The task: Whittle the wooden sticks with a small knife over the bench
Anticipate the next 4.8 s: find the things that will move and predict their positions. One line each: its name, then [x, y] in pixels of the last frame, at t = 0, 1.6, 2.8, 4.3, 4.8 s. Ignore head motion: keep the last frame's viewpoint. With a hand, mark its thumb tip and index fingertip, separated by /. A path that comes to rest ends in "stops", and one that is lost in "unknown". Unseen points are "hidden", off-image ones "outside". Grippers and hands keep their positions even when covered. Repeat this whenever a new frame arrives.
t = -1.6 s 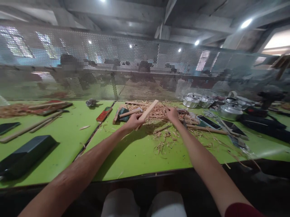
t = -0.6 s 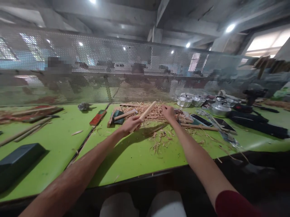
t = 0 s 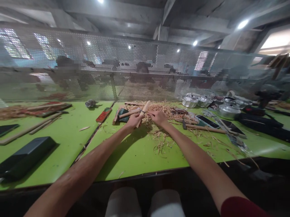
small carving knife: [146, 112] [166, 104] [165, 105] [148, 115] [150, 112]
right hand: [148, 114]/[146, 114] [163, 105]/[162, 109] [163, 105]/[160, 106] [149, 115]/[146, 115] [152, 113]/[150, 112]

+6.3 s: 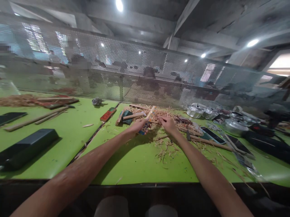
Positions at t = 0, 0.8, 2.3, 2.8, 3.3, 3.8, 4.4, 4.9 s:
flat wooden stick with colorful label: [147, 118] [150, 118] [155, 124] [149, 120] [152, 123] [149, 119] [150, 121] [148, 119]
small carving knife: [157, 119] [153, 119] [168, 114] [159, 120] [165, 115] [154, 121] [157, 116] [170, 115]
left hand: [151, 119]/[150, 123] [155, 126]/[153, 126] [161, 133]/[158, 128] [154, 125]/[150, 125] [157, 132]/[154, 129] [153, 125]/[150, 125] [153, 129]/[150, 129] [151, 129]/[148, 126]
right hand: [159, 118]/[156, 118] [159, 119]/[156, 117] [168, 116]/[165, 117] [159, 118]/[156, 119] [166, 117]/[164, 118] [155, 121]/[153, 122] [161, 117]/[159, 116] [169, 113]/[168, 118]

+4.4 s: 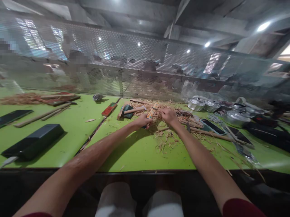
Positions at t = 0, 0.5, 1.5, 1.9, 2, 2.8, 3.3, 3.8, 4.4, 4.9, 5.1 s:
flat wooden stick with colorful label: [150, 115] [148, 113] [148, 114] [148, 114] [146, 112] [146, 112] [157, 124] [147, 120] [150, 114] [149, 116] [151, 115]
small carving knife: [158, 110] [171, 109] [165, 113] [160, 116] [160, 115] [158, 106] [157, 108] [157, 110] [164, 107] [153, 109] [171, 108]
left hand: [153, 123]/[151, 122] [152, 123]/[149, 120] [153, 117]/[149, 120] [150, 115]/[148, 118] [148, 113]/[148, 115] [153, 113]/[153, 109] [155, 119]/[157, 118] [155, 118]/[152, 117] [153, 119]/[151, 115] [151, 120]/[151, 119] [152, 119]/[152, 120]
right hand: [162, 111]/[159, 111] [170, 107]/[169, 112] [163, 112]/[162, 114] [162, 114]/[160, 114] [162, 114]/[160, 115] [159, 109]/[157, 110] unknown

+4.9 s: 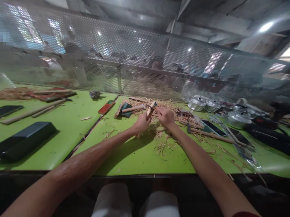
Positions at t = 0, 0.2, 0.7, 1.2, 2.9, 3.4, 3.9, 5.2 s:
small carving knife: [152, 108] [172, 107] [153, 104] [173, 105] [168, 109] [165, 110] [165, 108] [155, 115]
left hand: [150, 119]/[150, 118] [151, 118]/[151, 119] [149, 119]/[150, 119] [149, 117]/[150, 118] [154, 123]/[151, 123] stops
right hand: [157, 110]/[154, 108] [170, 106]/[167, 110] [159, 108]/[156, 106] [172, 105]/[170, 108] [166, 110]/[165, 114] [164, 110]/[163, 113] [167, 109]/[163, 113] [158, 117]/[157, 118]

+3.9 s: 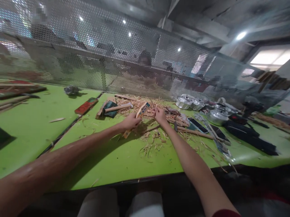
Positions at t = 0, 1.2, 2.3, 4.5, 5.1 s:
small carving knife: [154, 106] [143, 114] [145, 110] hidden [151, 110]
left hand: [142, 120]/[139, 120] [141, 122]/[138, 120] [142, 122]/[137, 121] [145, 127]/[141, 127] [143, 124]/[140, 123]
right hand: [155, 107]/[152, 112] [146, 116]/[145, 116] [150, 112]/[150, 112] [160, 104]/[163, 105] [151, 111]/[153, 113]

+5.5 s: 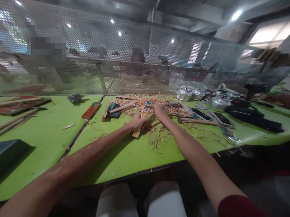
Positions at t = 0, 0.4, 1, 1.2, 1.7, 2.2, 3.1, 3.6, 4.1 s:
flat wooden stick with colorful label: [142, 119] [146, 121] [138, 115] [138, 115] stops
small carving knife: [152, 108] [151, 109] [149, 111] stops
left hand: [148, 121]/[144, 121] [152, 124]/[148, 123] [145, 113]/[141, 114] [143, 111]/[141, 115] [144, 112]/[143, 116] [147, 116]/[144, 115] [147, 115]/[144, 117] [149, 119]/[146, 117] [147, 118]/[145, 117]

